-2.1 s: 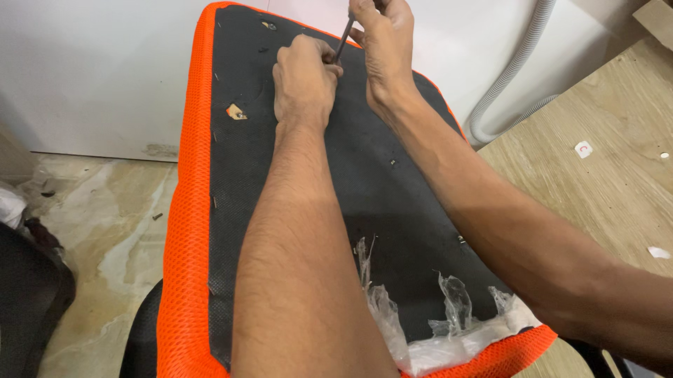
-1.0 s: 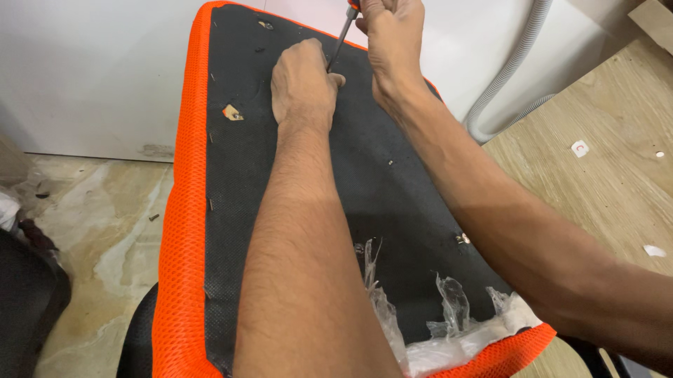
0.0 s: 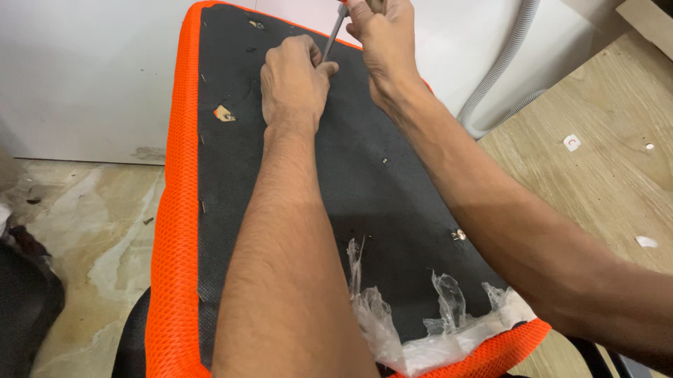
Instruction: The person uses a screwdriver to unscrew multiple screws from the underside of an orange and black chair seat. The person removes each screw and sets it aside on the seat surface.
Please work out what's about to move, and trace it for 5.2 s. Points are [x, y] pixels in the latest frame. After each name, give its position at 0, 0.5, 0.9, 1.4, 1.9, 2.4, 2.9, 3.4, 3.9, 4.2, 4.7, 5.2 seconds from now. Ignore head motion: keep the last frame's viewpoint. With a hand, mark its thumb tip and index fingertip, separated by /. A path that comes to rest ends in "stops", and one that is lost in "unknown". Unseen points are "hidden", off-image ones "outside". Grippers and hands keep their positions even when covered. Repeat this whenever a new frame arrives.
red and black screwdriver: [343, 13] [349, 13] [350, 7] [372, 11] [330, 56] [306, 63] [305, 83] [306, 82] [276, 88] stops
left hand: [332, 68]/[321, 70] [330, 66]/[323, 61] [332, 74]/[326, 66] [330, 77]/[314, 68] [322, 82]/[310, 66] [298, 47]/[281, 29] [270, 19]/[250, 12] [290, 21]/[279, 29] [200, 82]/[180, 64] [198, 80]/[180, 61] [198, 74]/[180, 53] [199, 74]/[191, 58]
right hand: outside/[346, 1] outside/[359, 5] outside/[350, 3] outside/[377, 0] [330, 60]/[320, 61] [300, 76]/[298, 36] [281, 84]/[274, 54] [282, 79]/[278, 62] [245, 98]/[239, 78] [237, 100]/[234, 83] [224, 99]/[231, 88] [226, 99]/[240, 92]

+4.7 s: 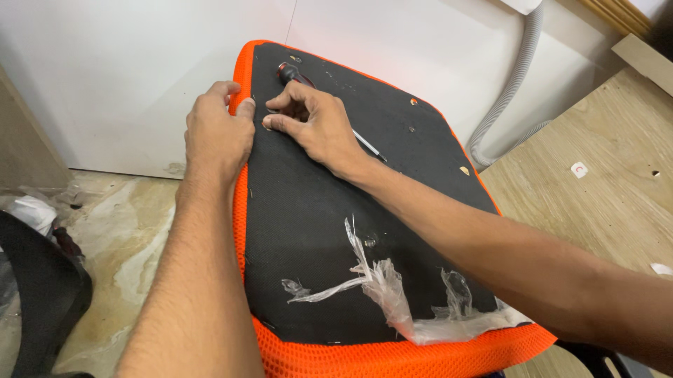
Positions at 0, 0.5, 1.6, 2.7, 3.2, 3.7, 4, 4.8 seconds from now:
left hand: [247, 101]/[233, 85] [249, 101]/[242, 89] [276, 129]/[259, 116] [270, 123]/[259, 107] [256, 112]/[258, 114] [255, 112]/[256, 110] [254, 111]/[241, 104] [256, 112]/[241, 105]

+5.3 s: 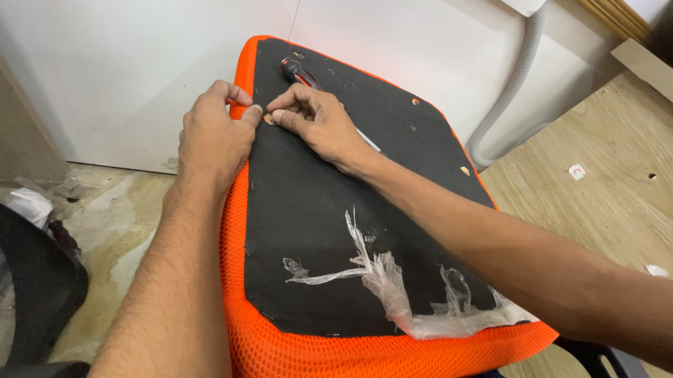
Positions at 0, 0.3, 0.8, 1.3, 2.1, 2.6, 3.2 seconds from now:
red and black screwdriver: [327, 101] [327, 101] [329, 102] [334, 83] [310, 53] [317, 47] [305, 43]
left hand: [257, 112]/[244, 105] [258, 112]/[243, 105] [260, 113]/[246, 106] [258, 98]/[257, 96] [279, 120]/[269, 95] [279, 122]/[269, 96] [288, 107]/[274, 107]
right hand: [269, 116]/[274, 112] [269, 115]/[276, 114] [311, 98]/[317, 80] [336, 94]/[328, 95] [297, 65]/[295, 58] [302, 62]/[302, 55] [287, 61]/[294, 63]

